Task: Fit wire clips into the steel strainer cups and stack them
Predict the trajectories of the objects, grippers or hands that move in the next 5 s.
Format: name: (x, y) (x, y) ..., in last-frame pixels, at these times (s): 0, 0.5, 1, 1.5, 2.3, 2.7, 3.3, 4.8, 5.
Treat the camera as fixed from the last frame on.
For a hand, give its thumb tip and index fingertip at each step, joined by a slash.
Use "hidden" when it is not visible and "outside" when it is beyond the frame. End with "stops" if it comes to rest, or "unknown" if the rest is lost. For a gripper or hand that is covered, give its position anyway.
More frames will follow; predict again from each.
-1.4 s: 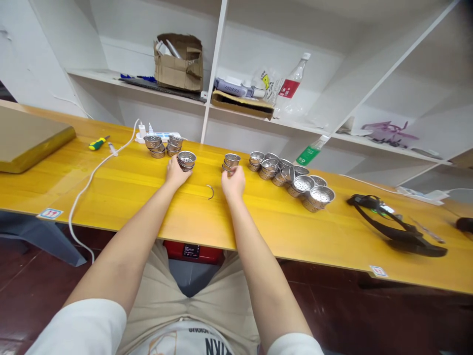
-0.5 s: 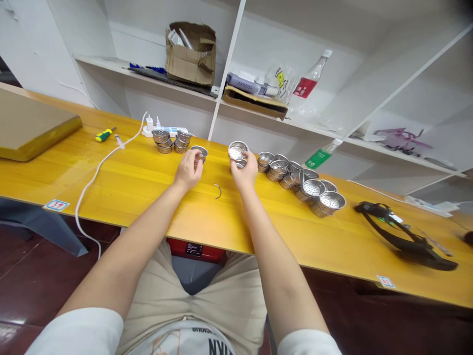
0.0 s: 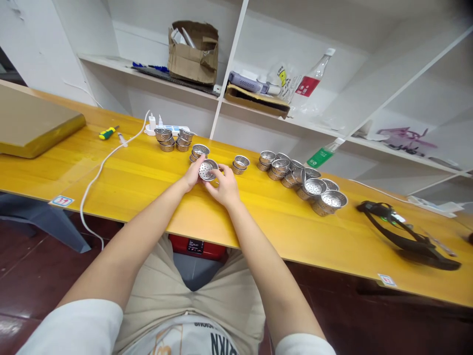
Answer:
left hand: (203, 151)/(213, 165) (211, 161)/(212, 165) (214, 165)/(215, 167) (214, 165)/(216, 168) (211, 160)/(213, 166) (206, 156)/(210, 162) stops
right hand: (206, 181)/(208, 173) (210, 178)/(211, 178) (217, 166)/(216, 180) (218, 167)/(225, 182) (224, 163)/(229, 179) unknown

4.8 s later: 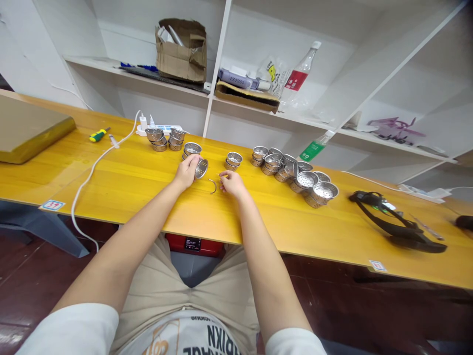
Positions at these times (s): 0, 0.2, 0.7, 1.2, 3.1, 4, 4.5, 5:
steel strainer cup: (201, 169) (201, 169) (201, 168) (201, 168) (175, 143) (201, 172) (198, 170) (198, 169)
left hand: (198, 155)/(203, 161) (198, 155)/(203, 160) (199, 155)/(203, 161) (199, 156)/(203, 161) (188, 145)/(176, 134) (206, 179)/(199, 166) (201, 176)/(196, 164) (201, 175)/(197, 164)

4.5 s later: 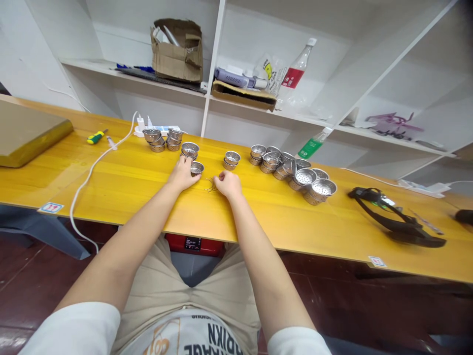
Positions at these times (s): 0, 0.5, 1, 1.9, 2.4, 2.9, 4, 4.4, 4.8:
steel strainer cup: (232, 158) (232, 158) (232, 158) (232, 158) (232, 158) (231, 159) (204, 155) (200, 168) (201, 172)
left hand: (200, 175)/(194, 163) (200, 175)/(195, 164) (200, 175)/(195, 163) (204, 190)/(209, 191) (203, 189)/(208, 191) (202, 179)/(204, 180) (194, 153)/(202, 159) (198, 156)/(201, 163) (206, 168)/(208, 168)
right hand: (215, 177)/(218, 178) (214, 180)/(212, 180) (214, 180)/(212, 179) (213, 181)/(211, 179) (213, 181)/(211, 179) (229, 165)/(232, 160) (204, 168)/(206, 166) (201, 172)/(203, 174) (209, 170)/(211, 175)

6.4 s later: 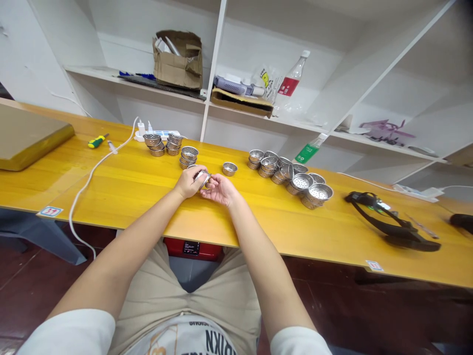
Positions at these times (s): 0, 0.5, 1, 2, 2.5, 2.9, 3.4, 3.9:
left hand: (207, 175)/(208, 174) (205, 174)/(207, 174) (194, 161)/(197, 164) stops
right hand: (208, 175)/(218, 182) (208, 175)/(216, 182) (215, 172)/(217, 178) (213, 179)/(212, 182) (211, 181)/(211, 185) (215, 180)/(213, 182) (208, 186)/(213, 188) (210, 188)/(209, 187)

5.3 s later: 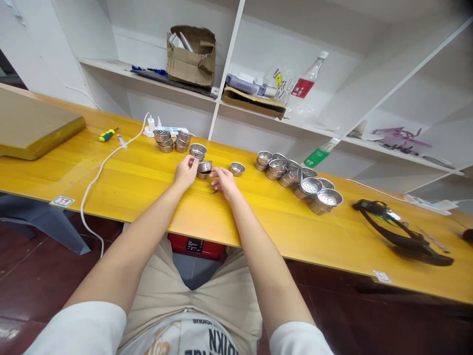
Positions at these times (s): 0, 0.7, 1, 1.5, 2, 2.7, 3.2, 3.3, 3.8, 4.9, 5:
steel strainer cup: (237, 169) (235, 169) (234, 169) (221, 161) (208, 168) (208, 169) (208, 168) (208, 169) (207, 172) (204, 167) (203, 167)
left hand: (198, 160)/(197, 163) (205, 172)/(202, 170) (205, 173)/(202, 171) (206, 163)/(207, 161) (208, 157)/(211, 164) (211, 162)/(210, 171) (210, 163)/(208, 172) (211, 163)/(208, 172) (209, 158)/(206, 173) unknown
right hand: (214, 168)/(211, 171) (238, 175)/(236, 169) (235, 175)/(233, 173) (215, 173)/(215, 172) (204, 178)/(207, 179) (203, 180)/(209, 187) (204, 180)/(210, 190) (204, 180)/(209, 190) (212, 172)/(210, 184) (224, 174)/(220, 172) (223, 174)/(220, 173)

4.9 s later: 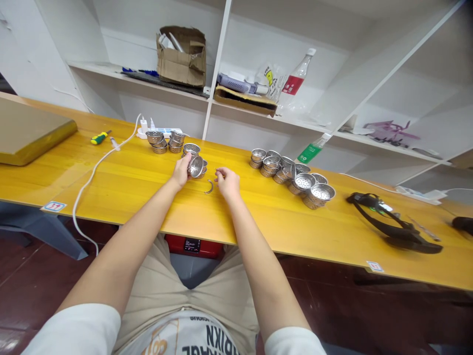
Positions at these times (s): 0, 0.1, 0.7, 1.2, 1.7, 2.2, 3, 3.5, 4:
steel strainer cup: (197, 167) (197, 167) (197, 166) (197, 166) (197, 166) (200, 169) (215, 163) (201, 159) (199, 164)
right hand: (218, 173)/(214, 171) (218, 173)/(214, 172) (213, 180)/(210, 180) (210, 181)/(209, 184) (210, 180)/(209, 183) (203, 168)/(207, 176) (220, 166)/(219, 172) (208, 156)/(206, 160) (221, 171)/(220, 172)

